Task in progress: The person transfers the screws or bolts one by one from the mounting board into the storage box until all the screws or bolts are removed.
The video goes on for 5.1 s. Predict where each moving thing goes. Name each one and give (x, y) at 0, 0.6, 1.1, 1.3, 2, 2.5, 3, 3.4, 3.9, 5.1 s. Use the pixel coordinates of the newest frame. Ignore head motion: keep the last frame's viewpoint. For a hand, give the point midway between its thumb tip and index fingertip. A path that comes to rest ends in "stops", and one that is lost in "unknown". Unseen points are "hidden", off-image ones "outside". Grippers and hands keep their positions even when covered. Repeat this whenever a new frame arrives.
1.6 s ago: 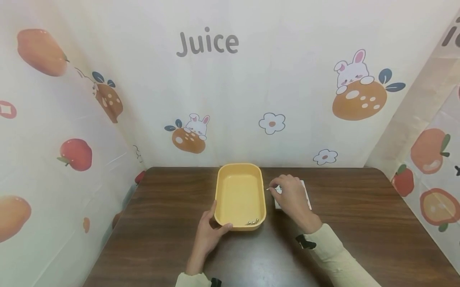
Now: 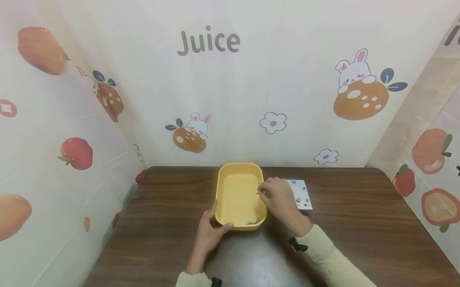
small metal screw: (257, 193) (255, 196) (253, 197) (251, 197) (247, 199) (245, 198) (244, 199) (242, 198) (239, 197) (236, 199)
right hand: (260, 193) (257, 196) (254, 197) (253, 198) (249, 200) (247, 199) (246, 197) (243, 195) stops

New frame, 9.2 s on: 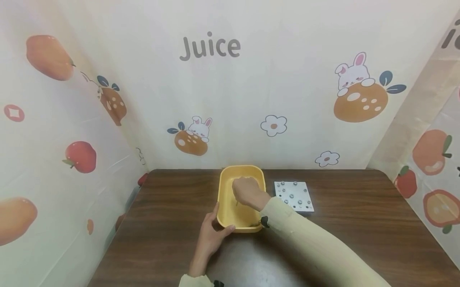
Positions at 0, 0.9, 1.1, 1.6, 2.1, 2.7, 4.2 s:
small metal screw: (236, 203) (236, 206) (235, 207) (237, 209) (236, 211) (227, 209) (227, 209)
right hand: (241, 196) (239, 196) (237, 197) (235, 199) (236, 202) (240, 197) (252, 198)

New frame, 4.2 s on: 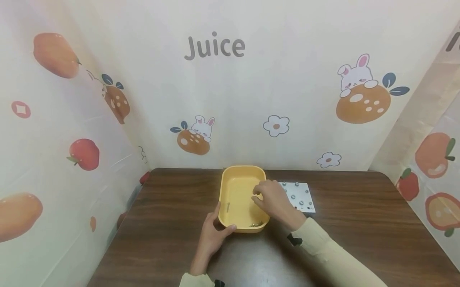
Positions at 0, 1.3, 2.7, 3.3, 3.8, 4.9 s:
right hand: (254, 198) (277, 189) (283, 189) (282, 189) stops

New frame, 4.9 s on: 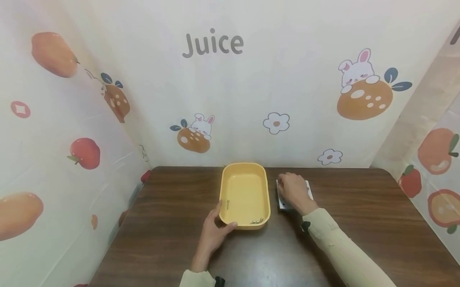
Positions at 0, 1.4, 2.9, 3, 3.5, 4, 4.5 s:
small metal screw: hidden (282, 183) (268, 181) (266, 181) (261, 183) (257, 185) (252, 188)
right hand: (281, 184) (285, 182) (270, 179) (268, 179) (262, 182) (259, 184) (254, 187)

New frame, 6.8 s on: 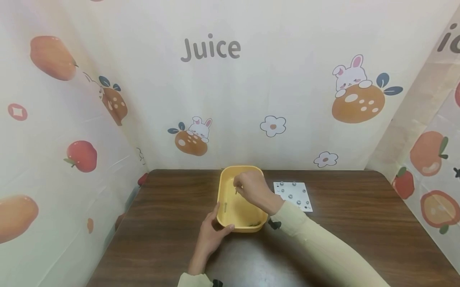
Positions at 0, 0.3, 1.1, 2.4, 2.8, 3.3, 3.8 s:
small metal screw: (236, 191) (235, 192) (234, 192) (234, 201) (234, 202) stops

